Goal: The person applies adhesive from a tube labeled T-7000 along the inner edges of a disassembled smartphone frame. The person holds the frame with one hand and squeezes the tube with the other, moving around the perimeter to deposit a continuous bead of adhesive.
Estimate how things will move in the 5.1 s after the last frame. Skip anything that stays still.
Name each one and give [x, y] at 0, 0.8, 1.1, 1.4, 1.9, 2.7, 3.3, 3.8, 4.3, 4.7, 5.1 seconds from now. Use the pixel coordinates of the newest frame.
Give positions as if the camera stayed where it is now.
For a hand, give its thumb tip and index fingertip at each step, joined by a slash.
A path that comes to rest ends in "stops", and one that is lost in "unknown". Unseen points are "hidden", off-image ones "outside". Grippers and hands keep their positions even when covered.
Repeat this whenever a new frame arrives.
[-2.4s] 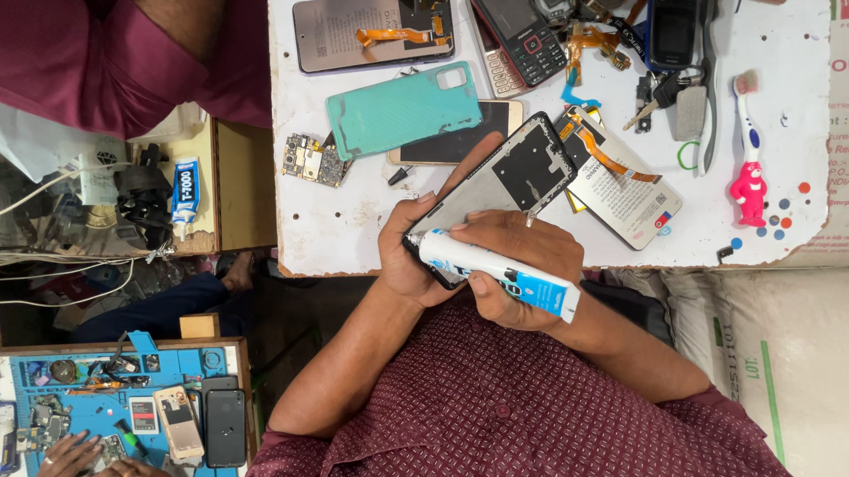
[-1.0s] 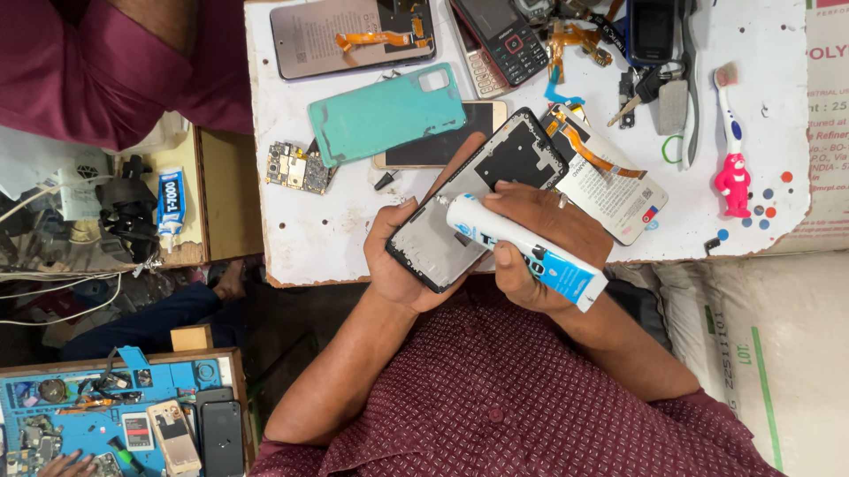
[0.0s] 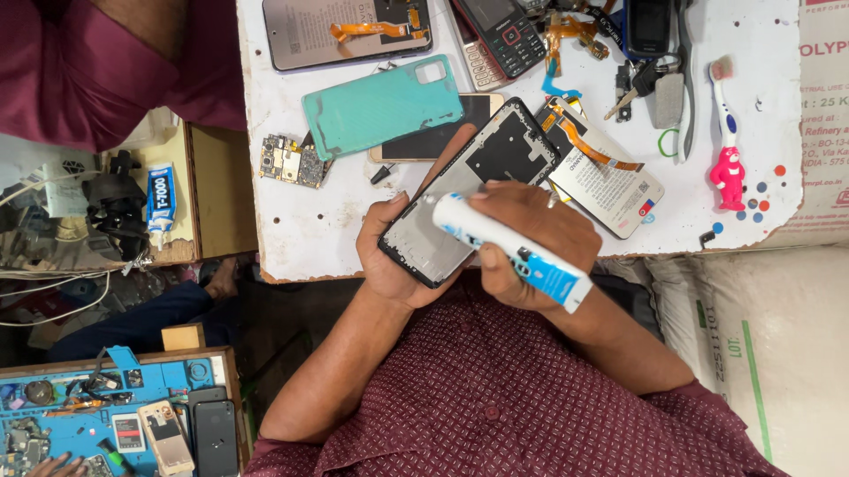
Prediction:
white and blue T-7000 glue tube: [511, 250] [522, 248] [550, 229] [562, 220] [568, 211] [576, 207] [589, 197] [600, 191] [609, 188] [598, 190] [612, 186]
left hand: [396, 202]/[469, 134] [407, 198]/[479, 134] [410, 196]/[480, 134] [410, 198]/[478, 137] [408, 199]/[473, 139] [413, 191]/[473, 136] stops
right hand: [480, 237]/[482, 197] [494, 237]/[492, 195] [522, 211]/[521, 174] [535, 202]/[539, 165] [545, 192]/[546, 157] [551, 193]/[545, 158] [567, 183]/[562, 140] [577, 174]/[573, 133] [589, 167]/[583, 134] [579, 171]/[575, 137] [596, 162]/[593, 128]

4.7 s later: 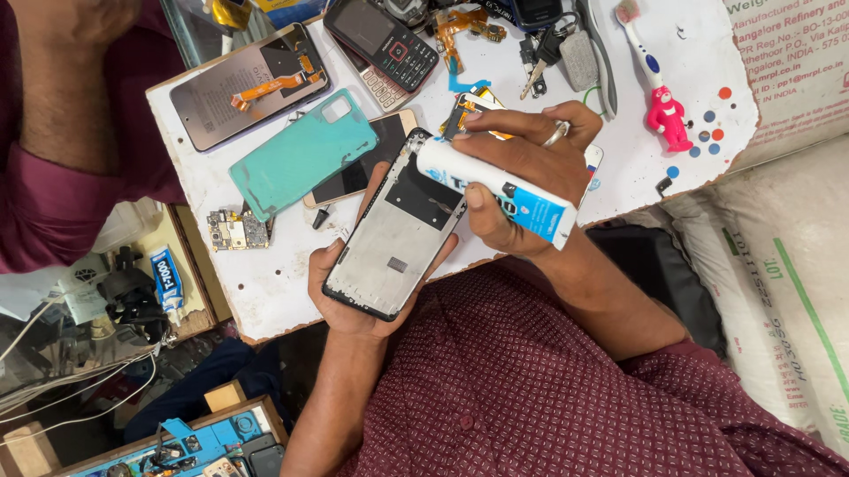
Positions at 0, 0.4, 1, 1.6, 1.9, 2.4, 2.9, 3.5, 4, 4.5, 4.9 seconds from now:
disassembled smartphone frame: [401, 225] [403, 224] [387, 228] [346, 224] [341, 220] [300, 228] [301, 227] [300, 234] [303, 231] [304, 231] [305, 220]
white and blue T-7000 glue tube: [496, 189] [508, 182] [628, 130] [594, 173] [583, 181] [529, 271] [519, 276] [503, 278] [505, 284] [499, 278] [559, 250]
right hand: [462, 181]/[463, 143] [477, 167]/[475, 130] [645, 134]/[599, 99] [599, 175]/[559, 145] [583, 192]/[546, 157] [500, 281]/[483, 247] [488, 288]/[478, 247] [465, 289]/[457, 248] [469, 296]/[462, 257] [463, 285]/[457, 250] [534, 259]/[517, 208]

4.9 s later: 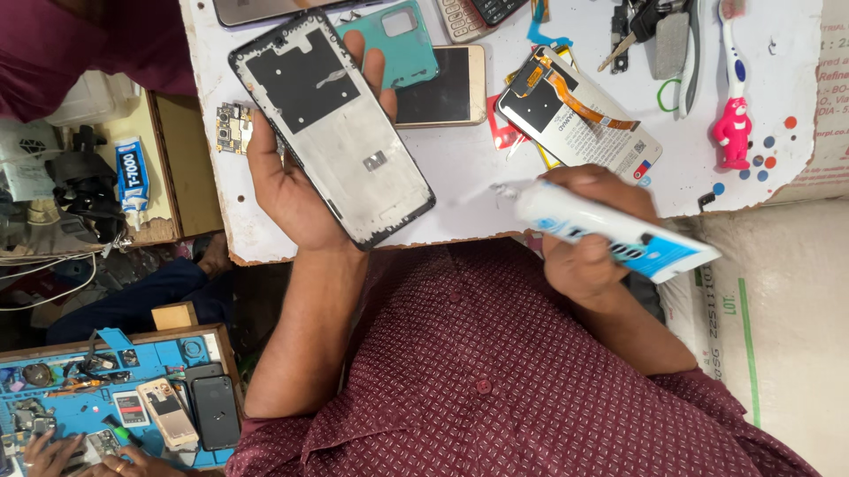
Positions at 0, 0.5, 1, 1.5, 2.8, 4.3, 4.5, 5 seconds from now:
disassembled smartphone frame: [334, 130] [332, 133] [329, 134] [322, 133] [322, 136] [359, 153] [360, 151] [347, 155]
white and blue T-7000 glue tube: [612, 231] [604, 226] [570, 252] [604, 217] [535, 234] [655, 200] [663, 196] [667, 196]
left hand: [252, 116]/[316, 49] [250, 115]/[312, 45] [239, 135]/[311, 57] [233, 119]/[295, 38] [235, 130]/[301, 57] [263, 131]/[337, 53] [267, 125]/[348, 54] [260, 128]/[334, 60]
right hand: [587, 233]/[573, 179] [557, 230]/[575, 176] [519, 254]/[526, 208] [569, 219]/[594, 165] [492, 235]/[483, 186] [606, 197]/[630, 138] [639, 211]/[611, 161] [649, 227]/[591, 202]

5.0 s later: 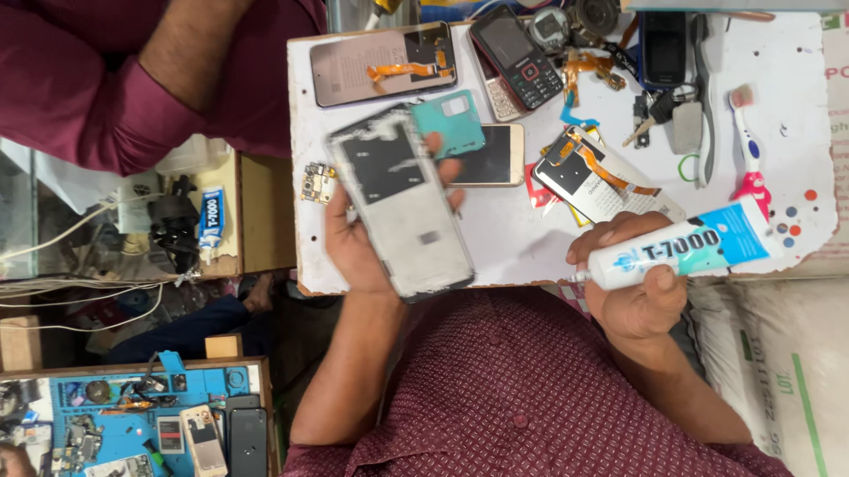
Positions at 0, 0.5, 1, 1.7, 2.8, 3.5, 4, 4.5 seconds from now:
disassembled smartphone frame: [401, 204] [291, 251] [322, 253] [318, 234] [330, 215] [342, 217] [346, 221] [316, 251]
white and blue T-7000 glue tube: [678, 246] [565, 147] [475, 78] [674, 233] [776, 302] [786, 302] [775, 285] [466, 104]
left hand: [335, 181]/[397, 132] [203, 259]/[263, 194] [234, 255]/[296, 187] [254, 216]/[322, 172] [248, 205]/[326, 164] [311, 151]/[387, 122] [256, 211]/[334, 163] [226, 251]/[296, 186]
right hand: [663, 272]/[611, 250] [593, 142]/[506, 126] [489, 51]/[430, 76] [706, 236]/[625, 242] [818, 311]/[725, 326] [825, 308]/[732, 320] [818, 292]/[729, 294] [482, 96]/[435, 121]

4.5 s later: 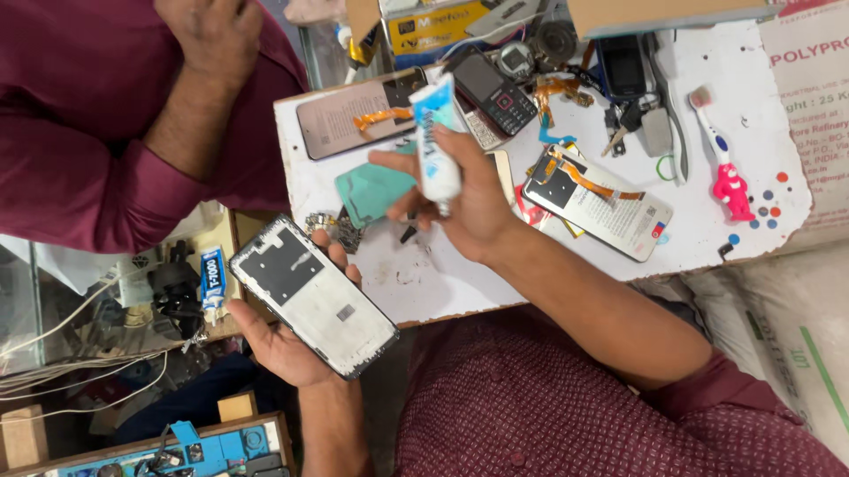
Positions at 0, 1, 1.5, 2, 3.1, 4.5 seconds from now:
disassembled smartphone frame: [313, 297] [348, 277] [381, 307] [320, 304] [365, 267] [368, 309]
white and blue T-7000 glue tube: [438, 139] [745, 288] [588, 287] [407, 192] [684, 320] [480, 118]
left hand: [226, 309]/[286, 237] [280, 265]/[331, 210] [313, 294]/[368, 239] [246, 312]/[290, 248] [298, 259]/[358, 214] [303, 299]/[358, 250]
right hand: [450, 131]/[411, 158] [773, 311]/[671, 313] [547, 294]/[539, 253] [389, 212]/[383, 160] [654, 296]/[699, 267] [470, 94]/[457, 133]

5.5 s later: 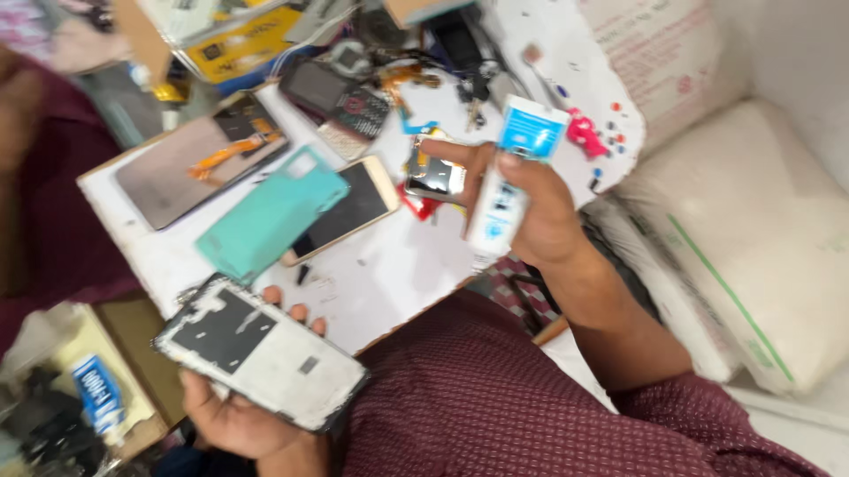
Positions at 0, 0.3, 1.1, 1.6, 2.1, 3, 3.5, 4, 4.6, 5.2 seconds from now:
disassembled smartphone frame: [261, 354] [283, 328] [294, 329] [291, 332] [297, 321] [218, 299] [222, 300] [217, 299] [209, 325] [198, 327]
white and blue T-7000 glue tube: [512, 179] [559, 199] [490, 238] [483, 237] [487, 250] [448, 311] [433, 312] [463, 321] [534, 290] [527, 276]
left hand: [184, 370]/[232, 295] [211, 341]/[257, 268] [202, 345]/[258, 260] [185, 354]/[258, 253] [185, 333]/[275, 242] [101, 353]/[186, 238] [103, 346]/[187, 235] [93, 352]/[176, 235] [66, 379]/[162, 261] [57, 397]/[144, 259]
right hand: [506, 155]/[468, 199] [562, 175]/[520, 207] [515, 243]/[453, 218] [506, 239]/[454, 217] [507, 254]/[459, 220] [426, 324]/[411, 285] [409, 326]/[393, 284] [436, 339]/[417, 297] [534, 303]/[503, 266] [511, 298]/[498, 248]

